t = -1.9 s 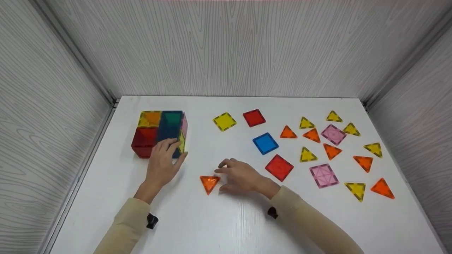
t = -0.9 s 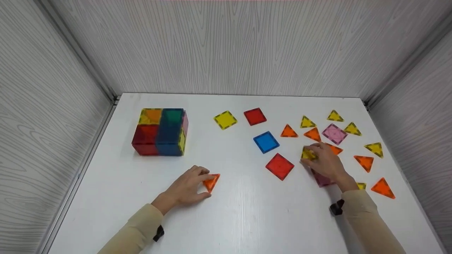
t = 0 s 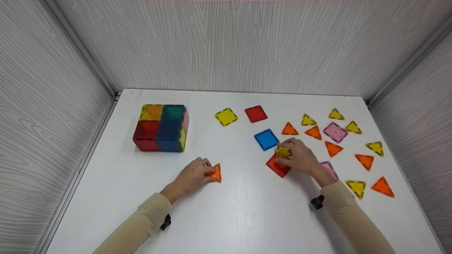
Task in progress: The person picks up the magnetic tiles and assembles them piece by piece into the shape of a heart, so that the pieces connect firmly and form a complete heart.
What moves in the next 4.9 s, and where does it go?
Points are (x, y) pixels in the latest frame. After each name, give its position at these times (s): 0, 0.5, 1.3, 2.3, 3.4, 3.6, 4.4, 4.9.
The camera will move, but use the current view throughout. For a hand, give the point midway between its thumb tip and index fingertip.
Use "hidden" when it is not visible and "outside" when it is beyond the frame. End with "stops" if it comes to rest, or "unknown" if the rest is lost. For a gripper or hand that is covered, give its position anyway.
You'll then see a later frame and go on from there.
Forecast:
orange triangle tile: (215, 173) (219, 170) (223, 171) (223, 170) (223, 170) (224, 170) (222, 166) (223, 166)
yellow triangle tile: (283, 152) (243, 168) (234, 167) (235, 168) (235, 167) (235, 167) (231, 162) (232, 161)
orange triangle tile: (290, 130) (290, 130) (290, 130) (289, 130) (290, 132) (284, 135) (247, 165) (241, 166)
left hand: (214, 173) (216, 170) (221, 169) (229, 167) (228, 167) (227, 167) (225, 161) (226, 162)
right hand: (273, 150) (235, 166) (228, 165) (283, 129) (281, 128) (274, 131) (239, 162) (238, 161)

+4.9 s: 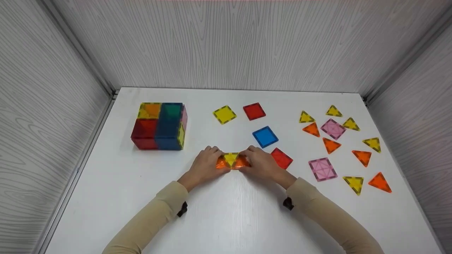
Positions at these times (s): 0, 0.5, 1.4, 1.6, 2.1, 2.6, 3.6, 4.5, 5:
orange triangle tile: (222, 164) (218, 161) (206, 143) (206, 143) (204, 141) stops
yellow triangle tile: (231, 158) (226, 156) (215, 141) (214, 140) (211, 139) stops
orange triangle tile: (240, 163) (235, 161) (223, 143) (223, 142) stops
orange triangle tile: (331, 145) (331, 145) (331, 145) (331, 145) (331, 145) (331, 145) (330, 145) (300, 142) (249, 159)
left hand: (225, 159) (220, 155) (205, 136) (205, 135) (202, 134) stops
right hand: (236, 159) (231, 155) (220, 138) (220, 137) (220, 138) (266, 138) (325, 143) (297, 142) (246, 159)

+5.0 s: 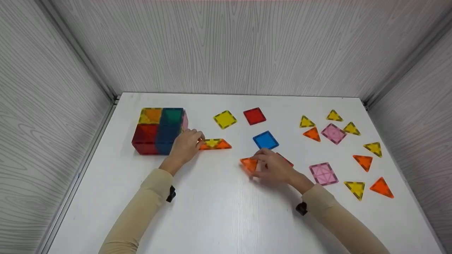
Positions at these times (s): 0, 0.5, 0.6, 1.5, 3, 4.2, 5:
orange triangle tile: (249, 164) (219, 172) (217, 172) (217, 172) (218, 172) (211, 170) (211, 170)
orange triangle tile: (312, 134) (312, 134) (312, 134) (312, 134) (309, 134) (268, 157) (228, 168)
left hand: (201, 138) (201, 139) (201, 138) (204, 148) (219, 171) (212, 168) (212, 169)
right hand: (247, 164) (217, 172) (215, 172) (263, 140) (302, 130) (260, 153) (221, 166)

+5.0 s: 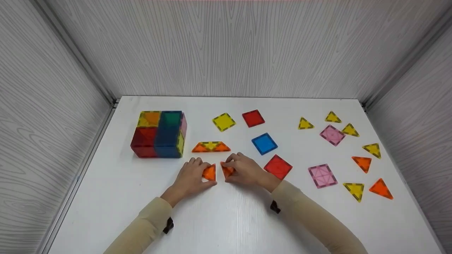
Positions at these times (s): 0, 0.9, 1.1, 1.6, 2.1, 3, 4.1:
yellow triangle tile: (305, 124) (305, 124) (305, 124) (305, 124) (303, 124) (305, 130) (248, 172)
right hand: (220, 169) (232, 162) (253, 147) (292, 128) (299, 124) (298, 130) (244, 174)

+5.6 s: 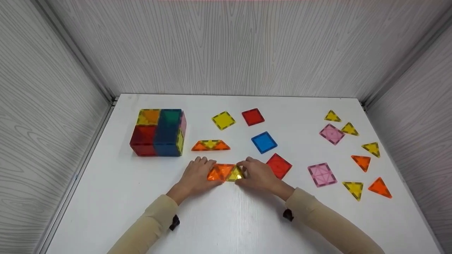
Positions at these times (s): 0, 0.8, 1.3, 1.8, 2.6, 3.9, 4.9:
orange triangle tile: (214, 174) (208, 174) (203, 163) (202, 158) stops
orange triangle tile: (225, 170) (218, 170) (212, 161) (211, 157) stops
yellow triangle tile: (235, 174) (229, 177) (222, 163) (220, 158) stops
yellow triangle tile: (354, 189) (354, 189) (354, 189) (354, 189) (354, 189) (353, 187) (238, 184)
left hand: (217, 170) (210, 168) (201, 157) (199, 153) (193, 157) stops
right hand: (232, 171) (224, 167) (217, 158) (216, 153) (285, 163) (346, 183) (235, 181)

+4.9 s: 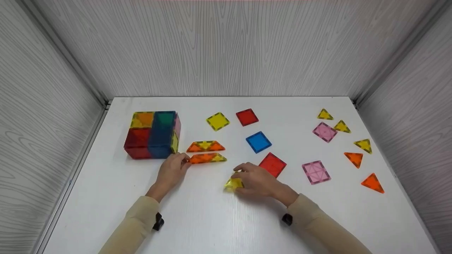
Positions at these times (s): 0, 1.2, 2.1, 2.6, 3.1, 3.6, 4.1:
yellow triangle tile: (234, 184) (209, 186) stops
orange triangle tile: (372, 183) (372, 183) (372, 183) (372, 182) (366, 180) (349, 173) (302, 167)
left hand: (188, 159) (189, 168) (212, 181) stops
right hand: (230, 181) (256, 170) (365, 165) (362, 174) (355, 173) (339, 165) (291, 160)

